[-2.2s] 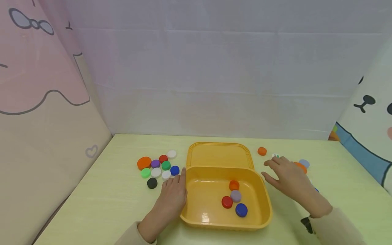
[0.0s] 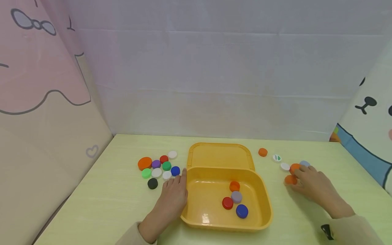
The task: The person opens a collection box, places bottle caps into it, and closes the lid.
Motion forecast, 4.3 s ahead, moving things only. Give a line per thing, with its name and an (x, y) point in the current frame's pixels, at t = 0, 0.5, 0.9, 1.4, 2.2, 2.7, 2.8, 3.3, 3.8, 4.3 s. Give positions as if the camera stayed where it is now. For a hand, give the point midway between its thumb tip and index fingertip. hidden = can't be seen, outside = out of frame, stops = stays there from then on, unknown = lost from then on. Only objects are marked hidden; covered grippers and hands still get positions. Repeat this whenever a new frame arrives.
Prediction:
small orange bottle cap: (291, 180) (279, 173) (267, 174) (251, 184) (247, 194) stops
right hand: (291, 184) (279, 177) (264, 178) (251, 189) (246, 199) (248, 201) (248, 201) (249, 191) (260, 182) (278, 177)

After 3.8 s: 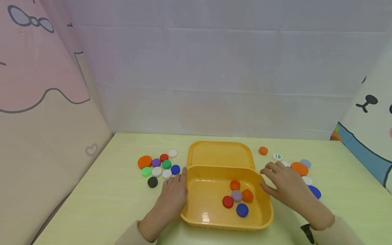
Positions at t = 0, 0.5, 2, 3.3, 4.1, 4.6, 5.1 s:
large orange bottle cap: (300, 169) hidden (296, 169) (297, 169) (296, 169) (296, 169) (286, 165)
right hand: (260, 181) (279, 176) (293, 175) (297, 172) (295, 171) (295, 171) (285, 167)

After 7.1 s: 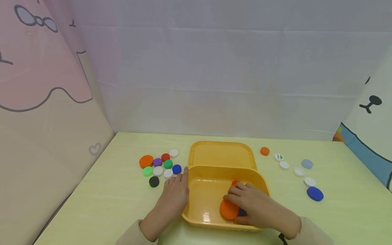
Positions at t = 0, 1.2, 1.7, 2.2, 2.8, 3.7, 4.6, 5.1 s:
dark blue bottle cap: (315, 194) (315, 194) (315, 194) (315, 194) (315, 193) (303, 184) (258, 184) (236, 188)
right hand: (228, 211) (272, 175) (298, 180) (312, 189) (312, 195) (302, 188) (257, 187) (235, 190)

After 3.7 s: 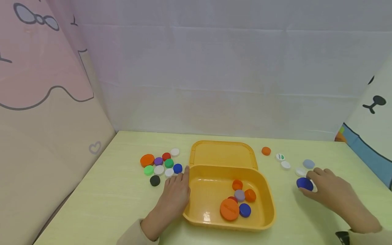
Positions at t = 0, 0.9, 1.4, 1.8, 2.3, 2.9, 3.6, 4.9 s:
dark blue bottle cap: (305, 184) (259, 184) (237, 188) (233, 189) (233, 189) (228, 189) stops
right hand: (304, 188) (258, 187) (236, 190) (231, 190) (231, 191) (237, 185) (268, 172) (311, 183)

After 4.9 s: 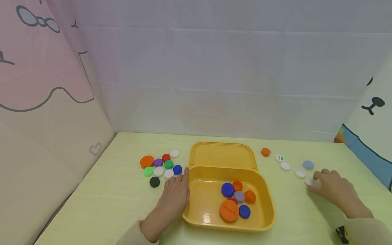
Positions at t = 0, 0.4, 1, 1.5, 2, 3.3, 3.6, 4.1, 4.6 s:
white bottle cap: (311, 182) (310, 182) (307, 179) (293, 177) (273, 177) (246, 201) stops
right hand: (311, 184) (311, 185) (307, 183) (293, 181) (274, 182) (247, 204) (247, 204) (252, 194) (269, 178)

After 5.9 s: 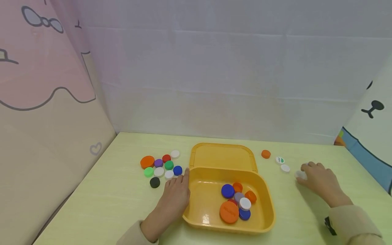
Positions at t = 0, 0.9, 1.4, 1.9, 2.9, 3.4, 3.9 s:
translucent white bottle cap: (301, 176) (300, 176) (293, 172) (275, 173) (247, 187) stops
right hand: (299, 176) (300, 175) (292, 174) (275, 176) (246, 192) (247, 192) (247, 189)

